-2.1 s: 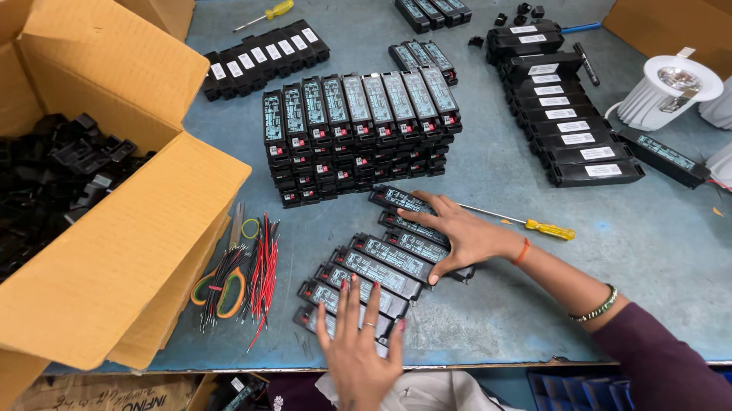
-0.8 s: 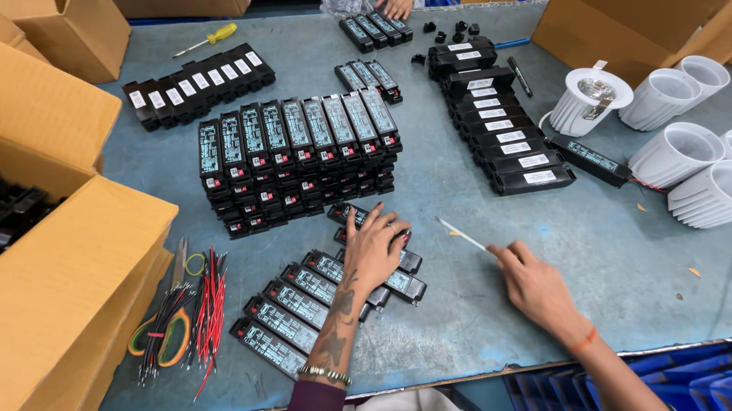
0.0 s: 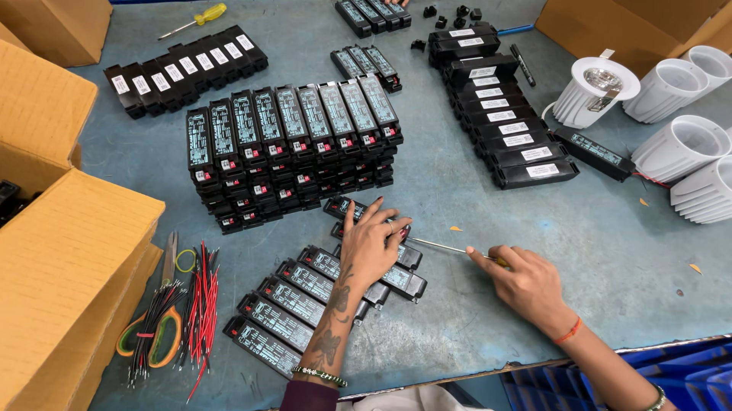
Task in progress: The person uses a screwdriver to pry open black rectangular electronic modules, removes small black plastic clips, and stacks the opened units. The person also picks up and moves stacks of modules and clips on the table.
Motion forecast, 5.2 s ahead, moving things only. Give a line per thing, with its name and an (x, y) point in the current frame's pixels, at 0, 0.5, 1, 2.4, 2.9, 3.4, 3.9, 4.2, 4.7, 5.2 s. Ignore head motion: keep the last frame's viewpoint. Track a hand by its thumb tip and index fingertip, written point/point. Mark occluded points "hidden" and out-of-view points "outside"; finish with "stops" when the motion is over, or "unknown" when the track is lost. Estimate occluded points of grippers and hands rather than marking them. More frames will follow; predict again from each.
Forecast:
yellow-handled screwdriver: (478, 255) (474, 252) (477, 231) (481, 273) (482, 266) (476, 247) (481, 277) (486, 251) (500, 278) (497, 280)
small black plastic clip: (411, 258) (411, 258) (411, 258) (411, 257) (411, 256) (409, 257) (409, 258) (410, 256) (425, 264) (367, 224)
left hand: (401, 231)/(410, 223) (400, 232)/(410, 222) (406, 240)/(408, 219) (419, 269)/(419, 250) (420, 270)/(421, 250) (416, 267)/(418, 247) (416, 270)/(420, 248) (420, 270)/(417, 249) (428, 280)/(420, 248) (364, 218)/(378, 217)
right hand: (498, 264)/(468, 248) (493, 259)/(463, 243) (475, 244)/(452, 226) (503, 287)/(468, 265) (513, 282)/(465, 259) (475, 262)/(459, 253) (493, 288)/(454, 264) (486, 265)/(450, 249) (516, 290)/(466, 265) (516, 289)/(466, 265)

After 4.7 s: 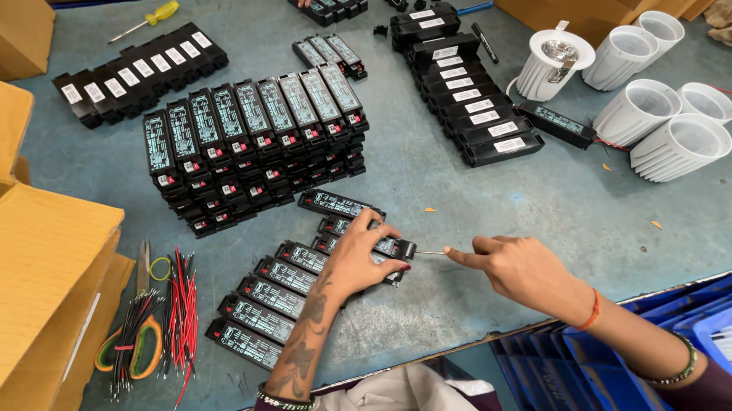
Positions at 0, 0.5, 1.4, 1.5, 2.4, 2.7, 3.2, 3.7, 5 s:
yellow-handled screwdriver: (475, 256) (471, 259) (489, 271) (483, 276) (472, 285) (472, 284) (462, 280) (462, 262) (433, 283)
small black plastic clip: (404, 250) (343, 215) (350, 213) (337, 217) (412, 322) (365, 289) hidden hidden hidden
left hand: (406, 264)/(397, 234) (339, 209)/(353, 207) (357, 208)/(360, 204) (332, 211)/(338, 203) (432, 316)/(418, 308) (396, 278)/(388, 259) (393, 284)/(397, 253) (396, 280)/(398, 254) (363, 299)/(355, 263)
right hand: (491, 266)/(442, 247) (491, 265)/(442, 247) (523, 286)/(468, 259) (514, 292)/(464, 266) (500, 298)/(454, 275) (499, 296)/(457, 276) (479, 291)/(442, 273) (461, 276)/(437, 260) (456, 295)/(412, 276)

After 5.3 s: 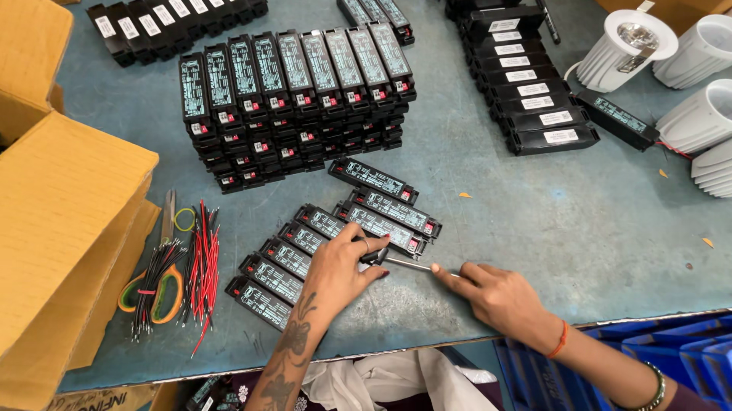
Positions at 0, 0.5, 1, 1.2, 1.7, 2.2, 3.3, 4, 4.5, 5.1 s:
yellow-handled screwdriver: (452, 275) (447, 252) (442, 264) (439, 265) (429, 255) (428, 245) (425, 244) (423, 224) (461, 215) (447, 275)
black module with pale blue label: (341, 235) (332, 228) (329, 227) (330, 225) (328, 226) (322, 218) (311, 219) (321, 223) (319, 215) (319, 215)
small black plastic clip: (375, 255) (368, 249) (359, 245) (359, 245) (357, 245) (356, 236) hidden (334, 228) outside hidden
left hand: (386, 275)/(387, 239) (384, 270)/(384, 235) (321, 219)/(297, 196) (327, 219)/(299, 195) (350, 242)/(292, 198) (372, 253)/(346, 217) (359, 250)/(346, 229) (353, 239)/(346, 221) outside (335, 304)/(322, 264)
right hand: (468, 289)/(431, 265) (443, 269)/(431, 253) (463, 280)/(417, 251) (456, 281)/(418, 255) (440, 266)/(408, 243) (427, 257)/(402, 236) (448, 254)/(401, 240) (416, 245)/(413, 242) (490, 216)/(439, 214) (486, 284)/(422, 267)

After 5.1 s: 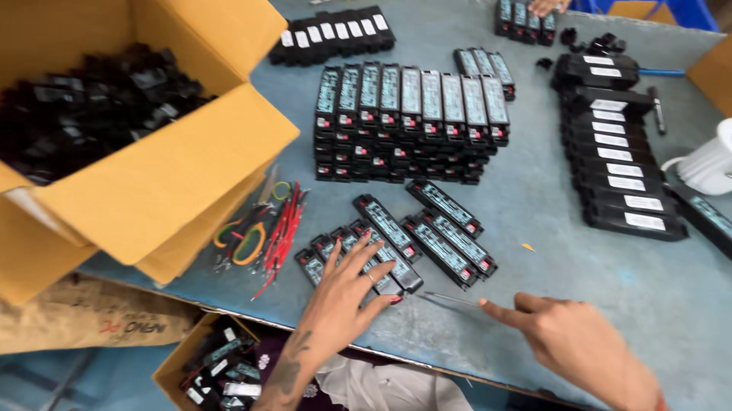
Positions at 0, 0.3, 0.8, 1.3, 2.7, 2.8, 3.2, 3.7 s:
yellow-handled screwdriver: (500, 311) (481, 314) (479, 313) (478, 308) (455, 332) (455, 333) (451, 318) (473, 314)
left hand: (396, 299)/(394, 262) (420, 304)/(417, 264) (418, 298)/(415, 259) (418, 305)/(416, 259) (400, 314)/(396, 274) (398, 312)/(397, 269) (396, 310)/(397, 268) (396, 293)/(396, 269)
right hand: (537, 332)/(477, 296) (515, 337)/(467, 297) (504, 338)/(467, 302) (502, 334)/(461, 294) (474, 359)/(441, 317) (470, 360)/(439, 317) (477, 349)/(436, 304) (496, 338)/(448, 293)

